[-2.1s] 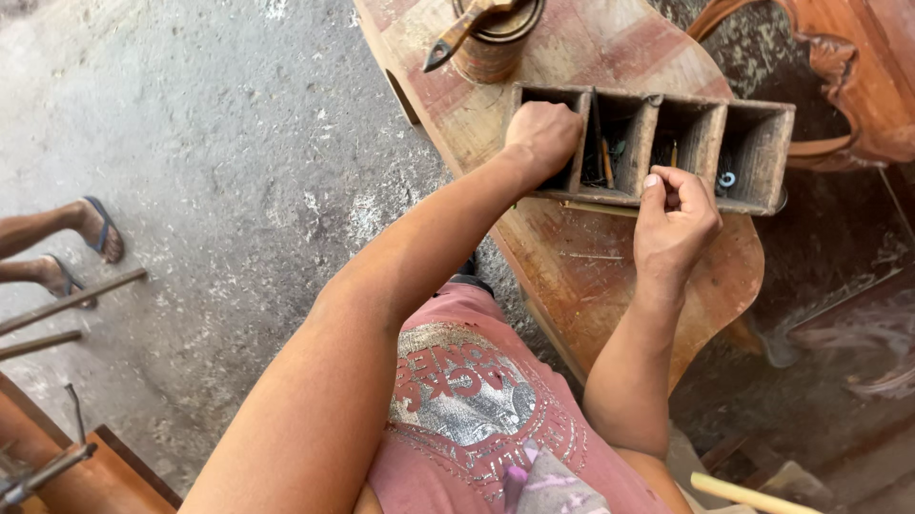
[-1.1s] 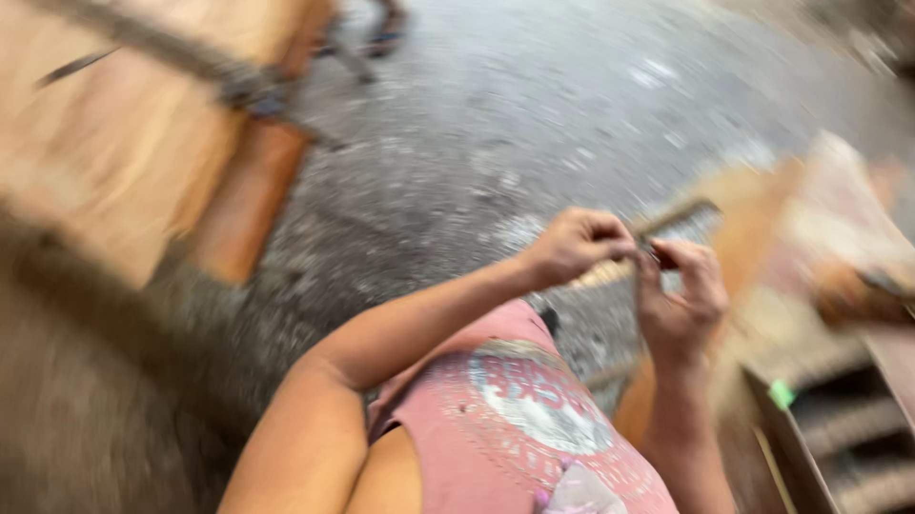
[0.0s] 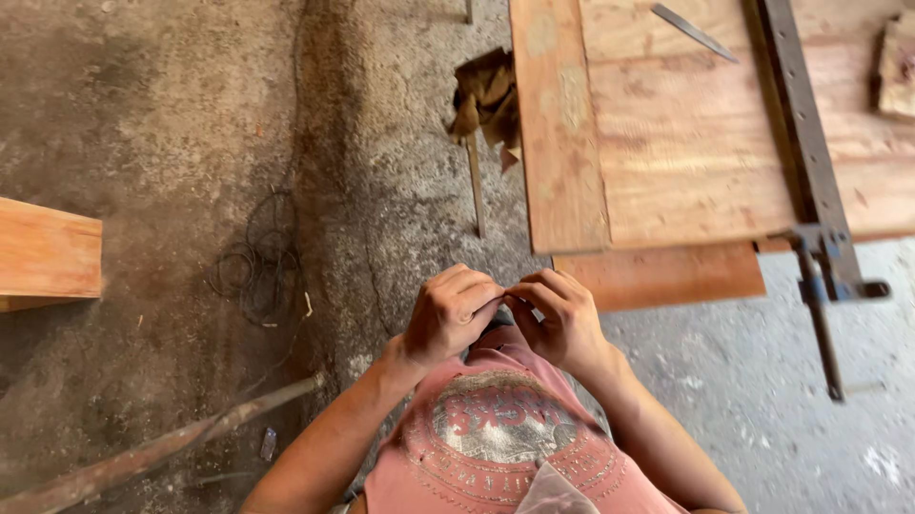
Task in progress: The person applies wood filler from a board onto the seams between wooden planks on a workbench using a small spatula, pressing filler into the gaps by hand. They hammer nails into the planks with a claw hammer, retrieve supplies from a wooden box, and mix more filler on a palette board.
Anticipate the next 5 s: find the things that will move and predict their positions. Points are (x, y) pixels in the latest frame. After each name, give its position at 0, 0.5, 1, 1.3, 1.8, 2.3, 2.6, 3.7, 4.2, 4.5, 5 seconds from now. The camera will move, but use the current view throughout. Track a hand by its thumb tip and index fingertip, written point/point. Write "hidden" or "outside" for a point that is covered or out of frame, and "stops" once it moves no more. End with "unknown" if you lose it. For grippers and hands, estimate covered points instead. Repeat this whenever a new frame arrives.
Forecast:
small nail: (505, 294) (406, 140) (273, 25) outside outside outside outside outside outside outside outside
left hand: (501, 299)/(499, 292) (406, 143)/(402, 138) (271, 33)/(269, 31) outside outside outside outside outside outside outside outside
right hand: (512, 300)/(512, 292) (482, 140)/(477, 131) (514, 8)/(526, 1) (519, 1)/(534, 0) unknown

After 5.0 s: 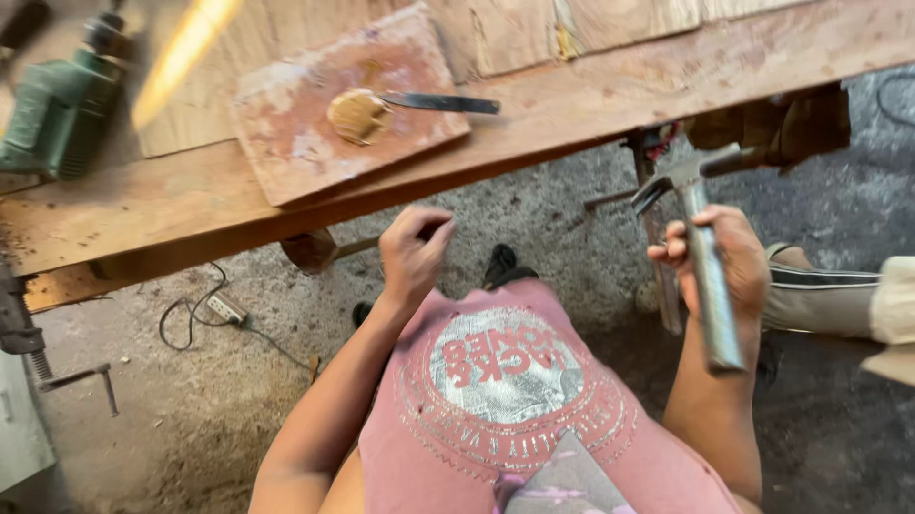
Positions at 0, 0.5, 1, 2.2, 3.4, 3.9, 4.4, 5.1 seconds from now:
claw hammer: (703, 246) (718, 190) (659, 187) (627, 136) (625, 133) (637, 127) stops
small nail: (452, 218) (579, 114) (565, 107) (567, 112) (565, 107) (555, 106) (543, 31) (547, 51)
left hand: (448, 224)/(444, 218) (574, 119)/(575, 113) (550, 125)/(547, 119) (559, 114)/(549, 120) (557, 114)/(553, 111) (554, 107)/(549, 109) (538, 35)/(535, 34) (545, 53)/(549, 48)
right hand: (734, 231)/(708, 222) (697, 203)/(739, 159) (655, 200)/(677, 174) (618, 163)/(631, 119) (620, 162)/(631, 110) (629, 156)/(646, 112) (636, 159)/(652, 121) (636, 154)/(653, 114)

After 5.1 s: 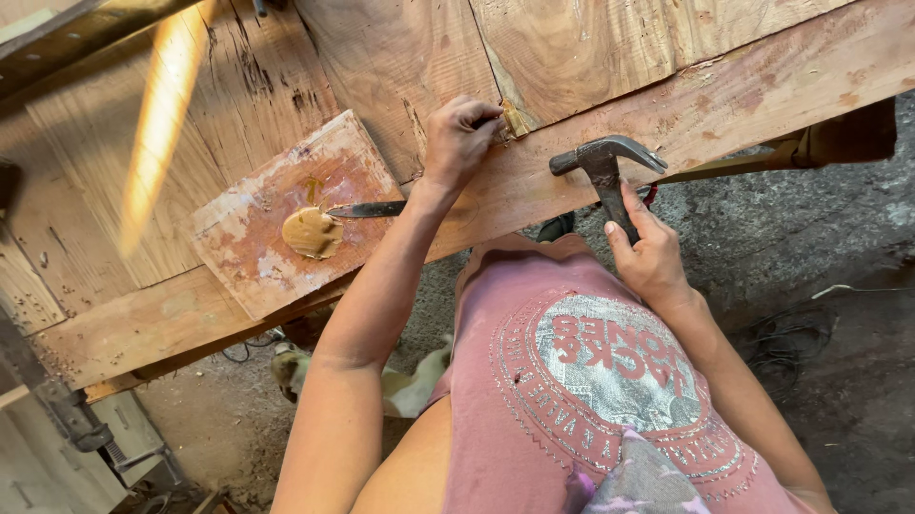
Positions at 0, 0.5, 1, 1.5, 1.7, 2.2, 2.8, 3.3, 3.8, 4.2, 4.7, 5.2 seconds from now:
claw hammer: (610, 191) (610, 192) (611, 190) (612, 190) (611, 191) (609, 190) (568, 150) (573, 148) (562, 152) (573, 149) (593, 144) (570, 140)
small nail: (502, 114) (516, 108) (523, 111) (506, 112) (505, 121) (512, 123) (511, 123) (513, 123) (509, 124) (513, 119) hidden hidden
left hand: (501, 117)/(503, 112) (514, 110)/(513, 103) (520, 113)/(520, 107) (504, 112)/(502, 108) (502, 120)/(502, 113) (512, 121)/(510, 114) (512, 125)/(515, 117) (514, 126)/(514, 119) (514, 125)/(516, 117) (513, 124)/(515, 115) (485, 112)/(488, 100) (481, 112)/(487, 100)
right hand: (608, 225)/(626, 180) (608, 227)/(625, 183) (608, 225)/(627, 183) (609, 224)/(627, 182) (609, 223)/(626, 182) (606, 224)/(623, 177) (574, 189)/(581, 132) (577, 188)/(584, 132) (577, 187)/(585, 134) (577, 188)/(585, 132) (585, 181)/(600, 126) (577, 179)/(587, 123)

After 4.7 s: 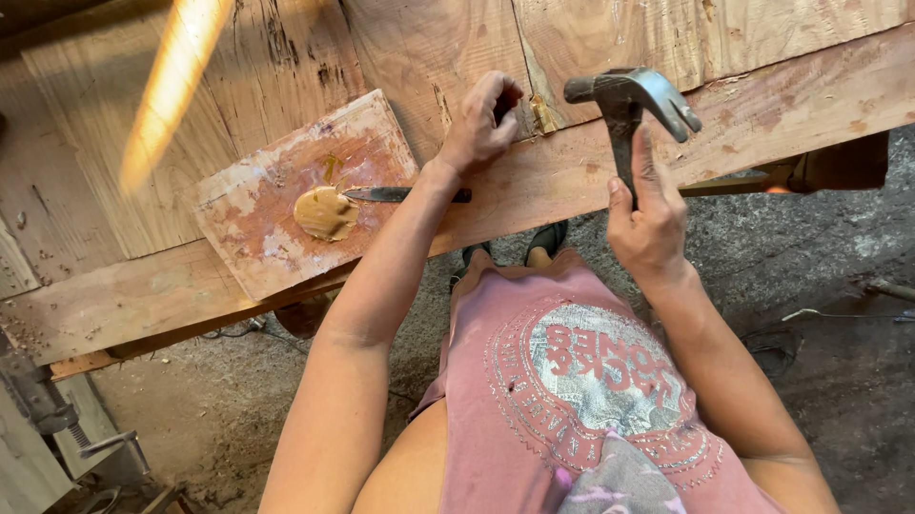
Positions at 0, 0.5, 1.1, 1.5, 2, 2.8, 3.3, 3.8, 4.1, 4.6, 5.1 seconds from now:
claw hammer: (625, 146) (597, 142) (590, 141) (578, 144) (590, 142) (608, 138) (623, 143) (581, 115) (374, 194) (144, 299) (121, 276)
small metal spatula with dark handle: (392, 194) (392, 194) (392, 194) (392, 194) (392, 194) (392, 194) (392, 194) (392, 194) (392, 194) (402, 187) (516, 194)
left hand: (512, 106)/(517, 95) (508, 106)/(516, 95) (507, 100)/(518, 92) (510, 98)/(525, 92) (508, 99)/(522, 90) (510, 95)/(523, 85) (512, 74)/(526, 65) (585, 257)/(563, 213) (449, 291)/(440, 279) (228, 323)/(229, 328) (218, 264)/(187, 263)
right hand: (611, 182)/(635, 128) (600, 181)/(620, 124) (602, 177)/(610, 116) (597, 184)/(588, 129) (602, 176)/(614, 117) (601, 172)/(618, 114) (620, 168)/(649, 115) (566, 140)/(587, 78) (442, 198)/(430, 165) (441, 193)/(437, 182) (533, 217)/(536, 191)

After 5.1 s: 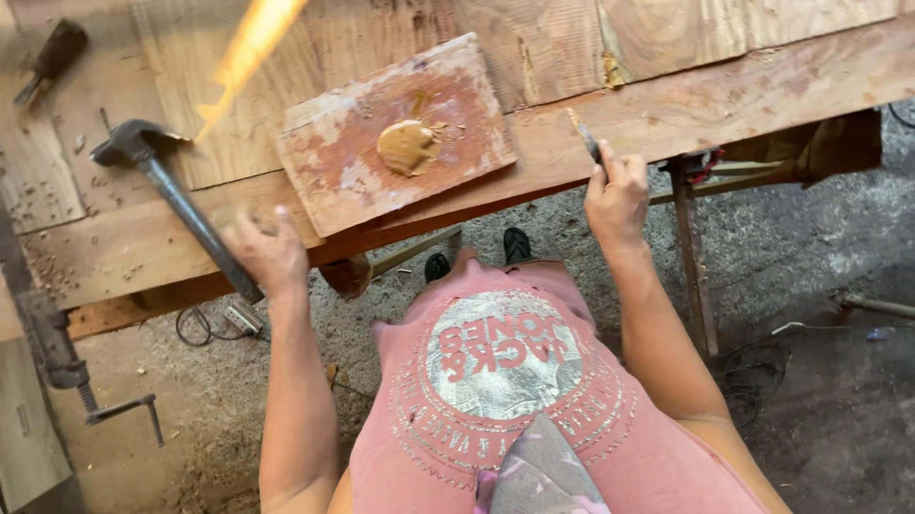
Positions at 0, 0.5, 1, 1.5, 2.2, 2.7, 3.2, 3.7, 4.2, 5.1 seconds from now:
small metal spatula with dark handle: (588, 140) (612, 115) (611, 113) (645, 106) (628, 86) (633, 79) (638, 93) (631, 104) (608, 111) (582, 129)
left hand: (276, 208)/(244, 205) (339, 221)/(319, 201) (350, 220)/(323, 203) (600, 104)/(595, 58) (596, 92)/(589, 77) (581, 82)/(581, 68) (580, 79)/(594, 63) (555, 101)/(562, 75) (498, 155)/(500, 126) (458, 171)/(458, 148)
right hand: (596, 169)/(601, 142) (620, 152)/(625, 125) (620, 144)/(622, 120) (655, 135)/(652, 112) (639, 121)/(627, 92) (654, 111)/(637, 88) (658, 127)/(641, 103) (647, 136)/(633, 118) (612, 149)/(608, 127) (612, 148)/(602, 125)

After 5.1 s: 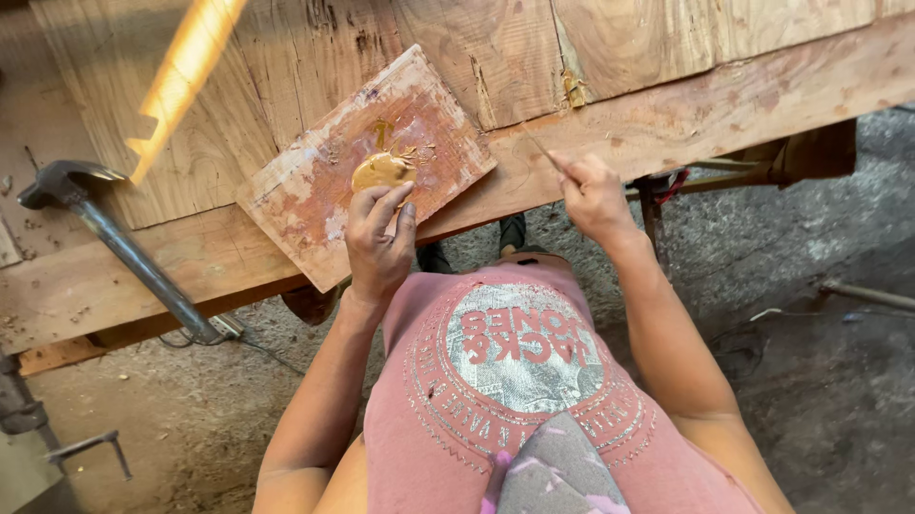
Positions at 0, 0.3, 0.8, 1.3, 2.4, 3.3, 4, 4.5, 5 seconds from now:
claw hammer: (120, 243) (120, 243) (120, 243) (120, 243) (120, 243) (293, 166) (637, 132) (634, 111) (610, 124)
small metal spatula with dark handle: (543, 151) (602, 70) (599, 58) (590, 98) (562, 133) (534, 170) stops
left hand: (409, 206)/(407, 184) (413, 211)/(408, 192) (437, 227)/(430, 222) (547, 124)/(546, 110) (508, 118)/(500, 91) (371, 249)/(359, 242) (523, 117)/(516, 71) (533, 106)/(524, 83) (532, 102)/(520, 78)
right hand: (576, 167)/(566, 143) (634, 84)/(614, 69) (629, 66)/(612, 64) (623, 115)/(609, 97) (591, 149)/(580, 125) (399, 187)/(385, 136) (639, 163)/(649, 118) (630, 153)/(641, 111) (615, 155)/(622, 114)

